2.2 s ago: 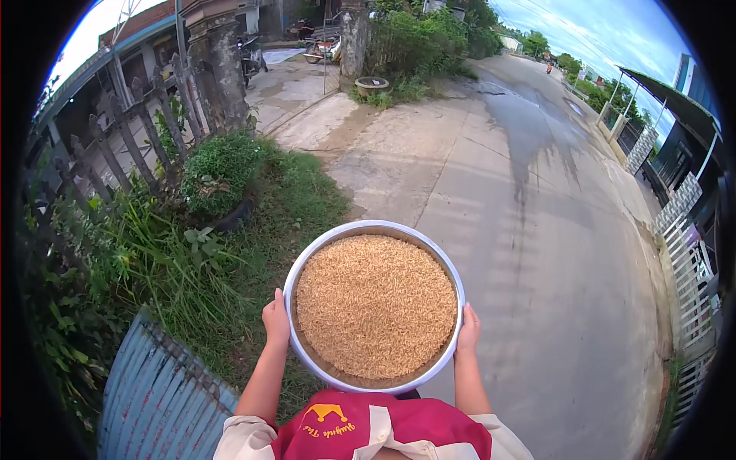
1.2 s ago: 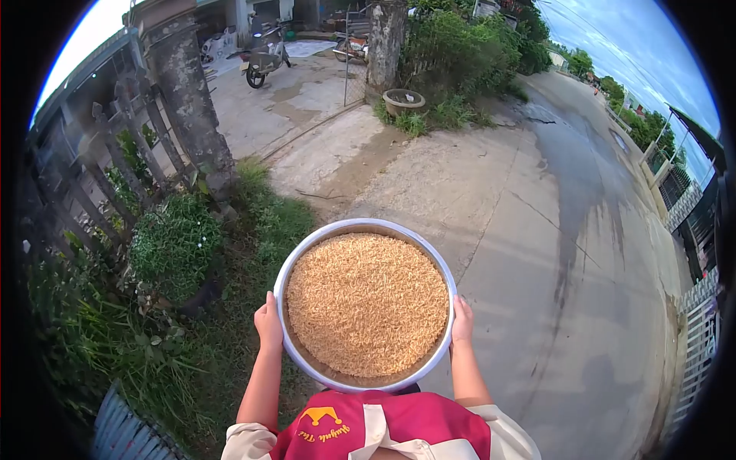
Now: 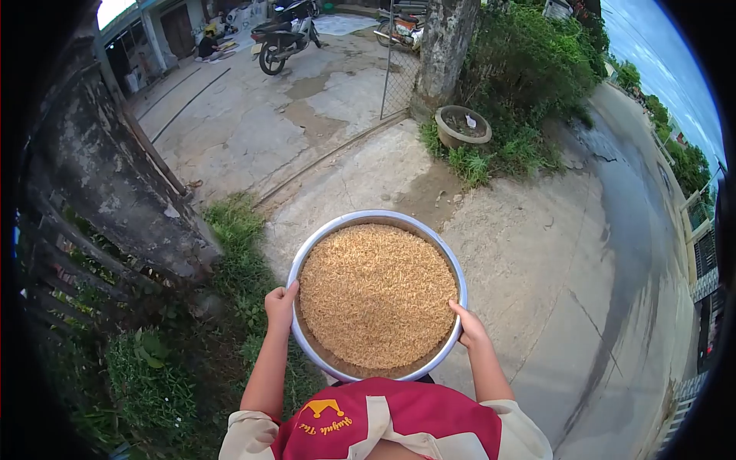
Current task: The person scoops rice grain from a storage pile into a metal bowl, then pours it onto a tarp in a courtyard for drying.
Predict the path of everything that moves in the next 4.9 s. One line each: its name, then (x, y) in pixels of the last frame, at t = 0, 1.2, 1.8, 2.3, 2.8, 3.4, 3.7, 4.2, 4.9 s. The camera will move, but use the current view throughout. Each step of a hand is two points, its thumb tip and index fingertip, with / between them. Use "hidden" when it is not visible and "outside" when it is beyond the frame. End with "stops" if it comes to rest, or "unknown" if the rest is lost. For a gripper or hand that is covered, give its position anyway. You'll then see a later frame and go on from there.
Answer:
large metal bowl: (377, 297) (331, 78) (331, 53) (337, 38) (348, 36) (356, 26) (354, 22) (349, 18) (347, 10)
left hand: (295, 284)/(291, 302) (300, 75)/(298, 80) (306, 49)/(306, 55) (317, 33)/(318, 38) outside outside (337, 17)/(333, 21) (337, 19)/(337, 20) (337, 11)/(336, 12)
right hand: (451, 302)/(444, 303) (362, 84)/(363, 86) (353, 55)/(354, 56) (355, 42)/(356, 43) (362, 36)/(363, 35) (366, 26)/(366, 26) (365, 22)/(365, 22) (359, 17)/(359, 17) (357, 8)/(357, 9)

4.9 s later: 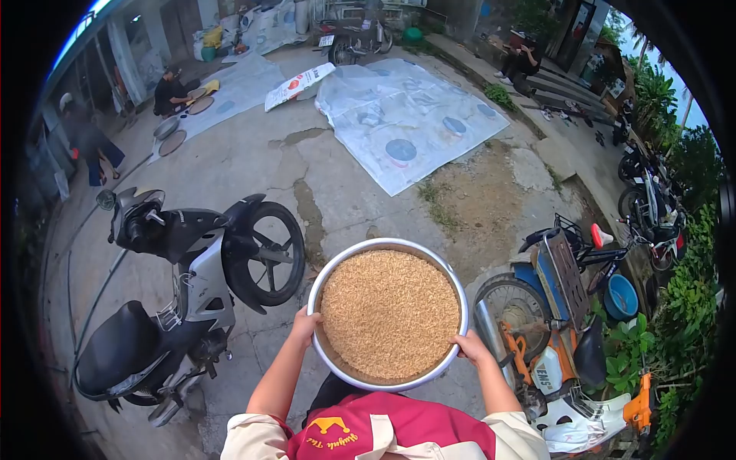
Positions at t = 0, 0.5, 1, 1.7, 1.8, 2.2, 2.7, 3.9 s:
large metal bowl: (388, 315) (391, 170) (409, 110) (411, 72) (412, 71) (413, 80) (409, 84) (408, 86)
left hand: (321, 318)/(322, 305) (344, 170)/(345, 167) (377, 105)/(376, 106) (390, 70)/(388, 72) (392, 70)/(390, 71) (394, 79)/(389, 78) (394, 81)/(389, 83) (392, 81)/(393, 84)
right hand: (450, 338)/(450, 339) (437, 189)/(436, 190) (447, 116)/(445, 120) (436, 74)/(435, 78) (436, 72)/(436, 76) (432, 80)/(433, 84) (427, 85)/(428, 88) (426, 87)/(427, 89)

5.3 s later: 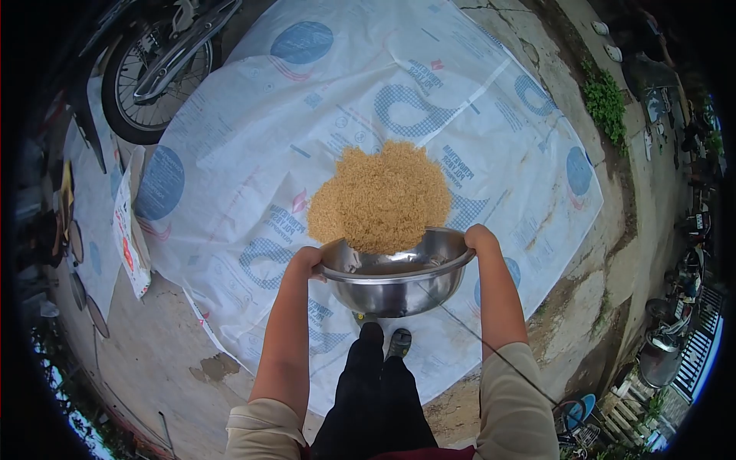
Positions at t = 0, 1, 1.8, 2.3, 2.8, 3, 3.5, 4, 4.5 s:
large metal bowl: (393, 274) (406, 278) outside outside outside outside outside outside outside
left hand: (323, 259)/(325, 257) (331, 277)/(331, 275) outside outside outside outside outside outside outside
right hand: (470, 240)/(470, 239) (489, 254)/(488, 257) outside/(449, 454) outside outside outside outside outside outside

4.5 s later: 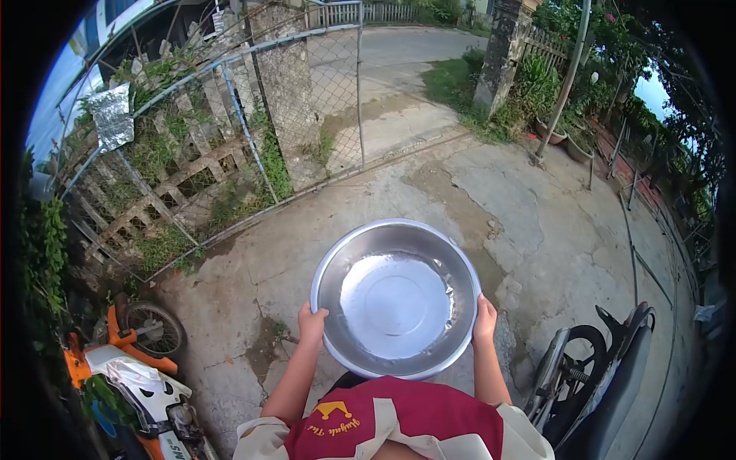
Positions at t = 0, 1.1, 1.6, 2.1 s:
large metal bowl: (396, 300) (418, 70) (415, 47) (414, 39)
left hand: (326, 311)/(321, 298) (395, 71)/(394, 70) (399, 46)/(397, 46) (400, 38)/(399, 38)
right hand: (483, 297)/(473, 296) (449, 69)/(445, 72) (438, 49)/(435, 51) (430, 39)/(429, 41)

